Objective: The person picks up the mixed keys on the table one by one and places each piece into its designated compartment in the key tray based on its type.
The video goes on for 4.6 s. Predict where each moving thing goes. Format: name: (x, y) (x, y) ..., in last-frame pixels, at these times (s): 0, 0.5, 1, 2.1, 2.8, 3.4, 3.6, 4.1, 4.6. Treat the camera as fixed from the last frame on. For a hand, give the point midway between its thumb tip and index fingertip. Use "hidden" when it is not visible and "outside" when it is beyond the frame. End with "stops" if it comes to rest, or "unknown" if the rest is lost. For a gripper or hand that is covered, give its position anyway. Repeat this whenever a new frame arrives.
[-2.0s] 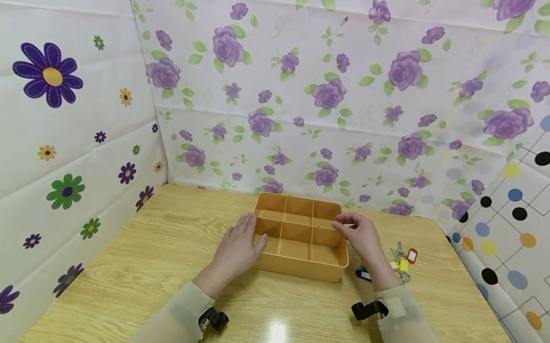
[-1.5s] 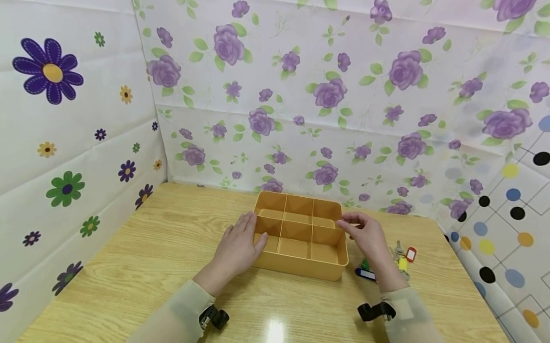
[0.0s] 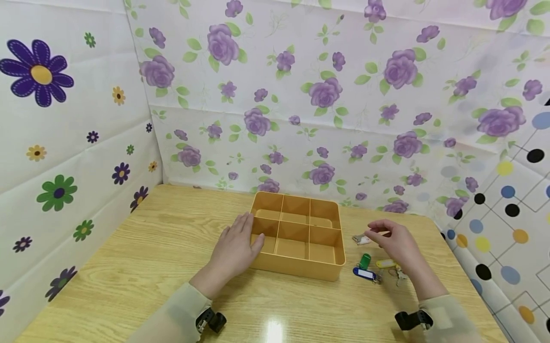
right hand: (360, 227) (362, 231) (363, 231) (360, 235) stops

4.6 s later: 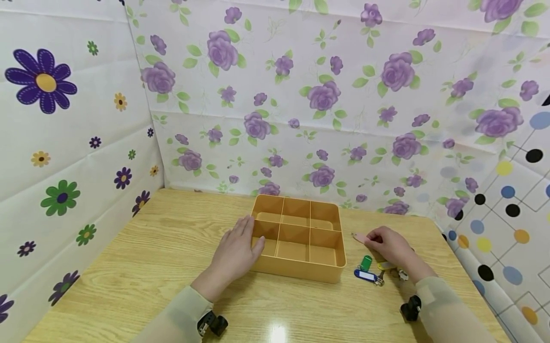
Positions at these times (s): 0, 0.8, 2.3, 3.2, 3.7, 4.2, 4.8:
pink key tag with ring: (361, 238) (362, 242) (365, 230) (364, 227) (360, 225) (357, 223) (349, 221)
right hand: (360, 240) (360, 242) (366, 235) (363, 232) (360, 231) (357, 228) (350, 226)

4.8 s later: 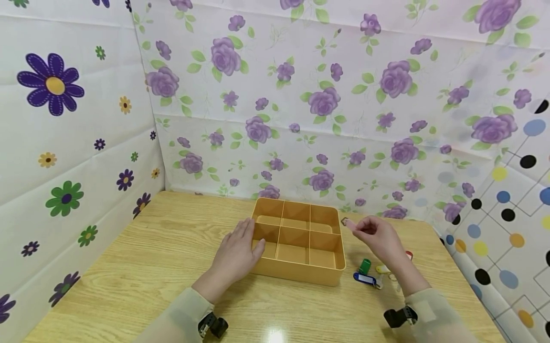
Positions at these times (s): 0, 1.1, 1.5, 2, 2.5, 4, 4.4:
pink key tag with ring: (349, 224) (335, 220) (328, 218) (320, 218) (311, 217) (298, 218) (297, 218)
right hand: (349, 229) (334, 223) (329, 222) (320, 222) (313, 221) (300, 222) (298, 222)

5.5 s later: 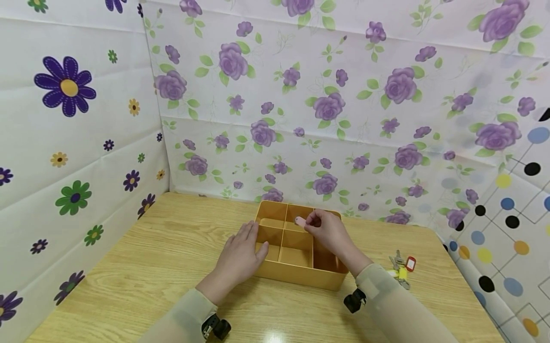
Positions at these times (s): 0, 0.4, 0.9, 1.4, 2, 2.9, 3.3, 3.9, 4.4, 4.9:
right hand: (302, 225) (302, 224) (301, 224) (304, 221) (325, 222) (353, 228) (362, 232) (384, 239) (399, 244) (405, 249)

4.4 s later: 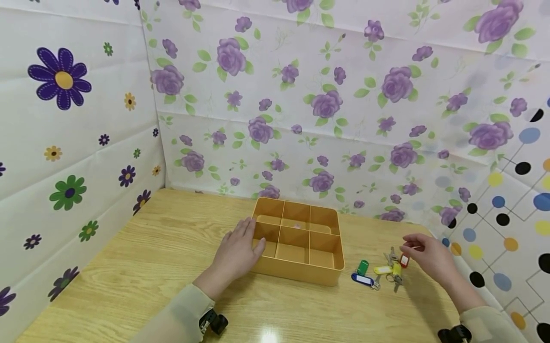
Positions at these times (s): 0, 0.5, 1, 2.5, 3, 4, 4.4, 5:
right hand: (394, 241) (399, 246) (400, 249) (397, 255) (395, 255) (402, 260) stops

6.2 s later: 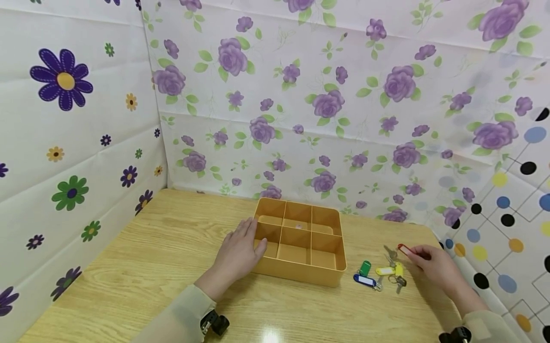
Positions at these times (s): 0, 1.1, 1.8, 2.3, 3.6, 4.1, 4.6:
key with red tag: (402, 251) (388, 235) (366, 221) (353, 215) (317, 210) (302, 209) (291, 206)
right hand: (401, 252) (384, 236) (365, 222) (353, 215) (318, 210) (304, 209) (295, 207)

